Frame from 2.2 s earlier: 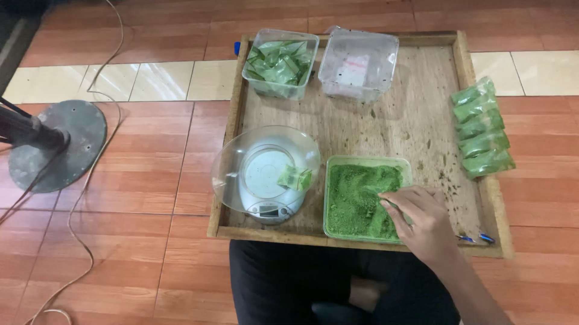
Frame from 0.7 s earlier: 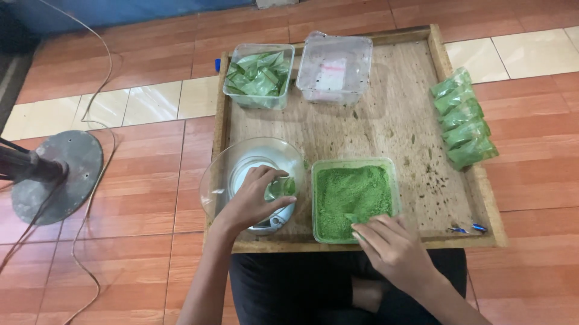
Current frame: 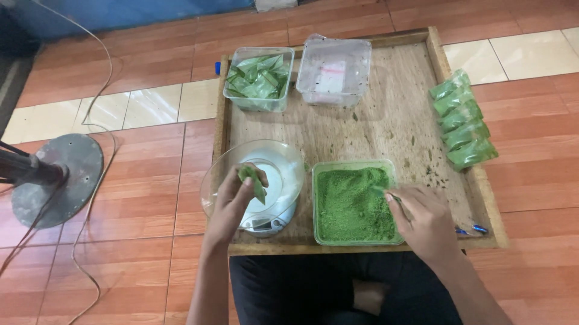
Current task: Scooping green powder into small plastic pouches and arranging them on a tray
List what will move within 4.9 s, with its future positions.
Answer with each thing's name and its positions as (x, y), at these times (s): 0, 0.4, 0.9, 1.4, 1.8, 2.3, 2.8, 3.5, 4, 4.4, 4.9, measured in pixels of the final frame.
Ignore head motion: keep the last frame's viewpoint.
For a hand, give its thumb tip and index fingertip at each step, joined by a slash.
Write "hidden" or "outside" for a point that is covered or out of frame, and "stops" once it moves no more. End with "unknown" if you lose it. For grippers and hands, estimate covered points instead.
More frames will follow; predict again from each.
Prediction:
small green plastic pouch: (253, 183) (268, 214) (274, 264) (277, 272) (282, 269) stops
small dark green spoon: (385, 193) (364, 216) (350, 229) (361, 200) (345, 230) (360, 188) (352, 205) (337, 229) (336, 227) (345, 213) (336, 214)
left hand: (251, 179)/(259, 171) (278, 226)/(276, 191) (294, 275)/(277, 234) (291, 279)/(281, 254) (297, 276)/(286, 250) stops
right hand: (388, 198)/(384, 194) (364, 225)/(360, 214) (345, 235)/(340, 227) (373, 202)/(366, 195) (346, 234)/(334, 227) (363, 198)/(353, 187) (364, 211)/(351, 203) (341, 231)/(331, 227) (339, 228)/(330, 228) (347, 215)/(336, 215) (338, 223)/(327, 223)

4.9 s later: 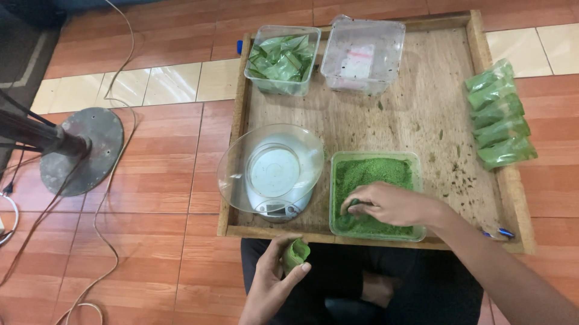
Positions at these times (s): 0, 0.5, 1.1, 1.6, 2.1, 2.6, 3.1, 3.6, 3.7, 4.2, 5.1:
small dark green spoon: (353, 206) (365, 214) (361, 206) (356, 212) (363, 193) (373, 211) (363, 189) (349, 201) (349, 191) (349, 199) (349, 193)
right hand: (354, 215)/(342, 214) (367, 211)/(355, 216) (368, 202)/(355, 203) (359, 216)/(347, 219) (365, 198)/(353, 199) (374, 216)/(362, 219) (369, 189)/(355, 189) (352, 207)/(345, 209) (354, 194)/(344, 197) (355, 203)/(340, 205) (350, 198)/(339, 200)

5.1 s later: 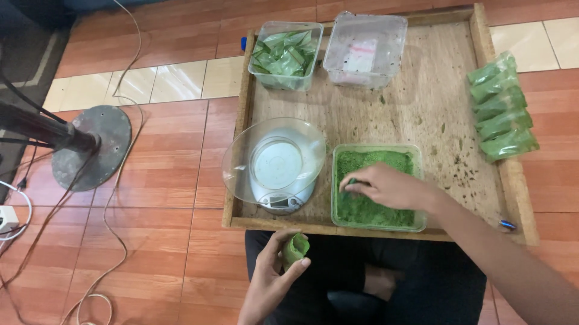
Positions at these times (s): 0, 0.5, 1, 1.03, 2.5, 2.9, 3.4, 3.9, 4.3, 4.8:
small dark green spoon: (350, 185) (347, 202) (355, 175) (357, 181) (369, 192) (373, 177) (382, 212) (374, 174) (405, 207) (411, 208)
right hand: (351, 190)/(340, 192) (349, 203)/(337, 203) (360, 178)/(347, 180) (360, 185)/(348, 188) (371, 197)/(359, 199) (377, 174)/(367, 177) (383, 210)/(373, 212) (379, 177)/(367, 177) (399, 213)/(396, 216) (408, 213)/(405, 216)

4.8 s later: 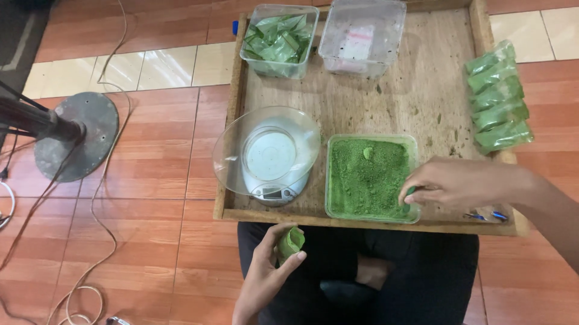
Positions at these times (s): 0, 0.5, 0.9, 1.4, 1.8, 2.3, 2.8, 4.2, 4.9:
small dark green spoon: (407, 199) (360, 174) (374, 196) (394, 192) (367, 175) (391, 188) (361, 186) (345, 166) (344, 172)
right hand: (404, 203)/(400, 206) (362, 180)/(354, 180) (369, 199)/(368, 202) (390, 199)/(390, 206) (366, 176)/(363, 178) (390, 185)/(386, 189) (363, 190)/(365, 198) (344, 166)/(339, 168) (341, 173)/(337, 175)

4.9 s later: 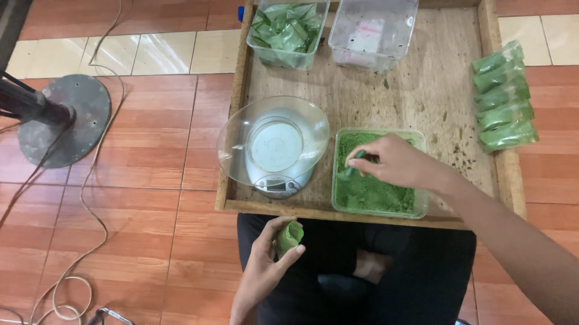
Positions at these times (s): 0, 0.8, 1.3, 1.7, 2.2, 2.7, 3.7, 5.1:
small green plastic pouch: (289, 237) (290, 234) (289, 235) (292, 234) (294, 233) (298, 232) (296, 234) (302, 233)
small dark green spoon: (353, 165) (363, 175) (374, 160) (377, 187) (379, 192) (373, 191) (385, 195) (408, 161)
left hand: (303, 246)/(295, 219) (303, 244)/(296, 218) (300, 246)/(293, 220) (303, 245)/(296, 219) (305, 244)/(297, 218) (308, 243)/(302, 217) (308, 245)/(301, 218) (314, 243)/(307, 216)
right hand: (350, 166)/(345, 168) (361, 173)/(356, 177) (375, 162)/(371, 165) (376, 182)/(371, 186) (378, 192)/(373, 194) (371, 190)/(368, 190) (381, 197)/(379, 197) (408, 159)/(403, 158)

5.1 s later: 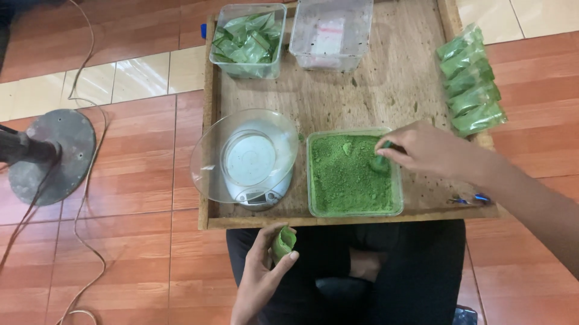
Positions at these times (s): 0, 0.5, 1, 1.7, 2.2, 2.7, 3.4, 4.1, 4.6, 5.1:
small dark green spoon: (381, 158) (383, 138) (384, 186) (385, 182) (368, 196) (381, 186) (375, 162) (370, 160) (376, 186) (348, 150)
right hand: (380, 156)/(377, 154) (382, 138)/(384, 141) (379, 186)/(380, 188) (380, 185)/(378, 189) (365, 194)/(363, 195) (377, 183)/(377, 185) (372, 163)/(369, 163) (369, 160)/(367, 157) (384, 187)/(378, 179) (360, 158)/(358, 152)

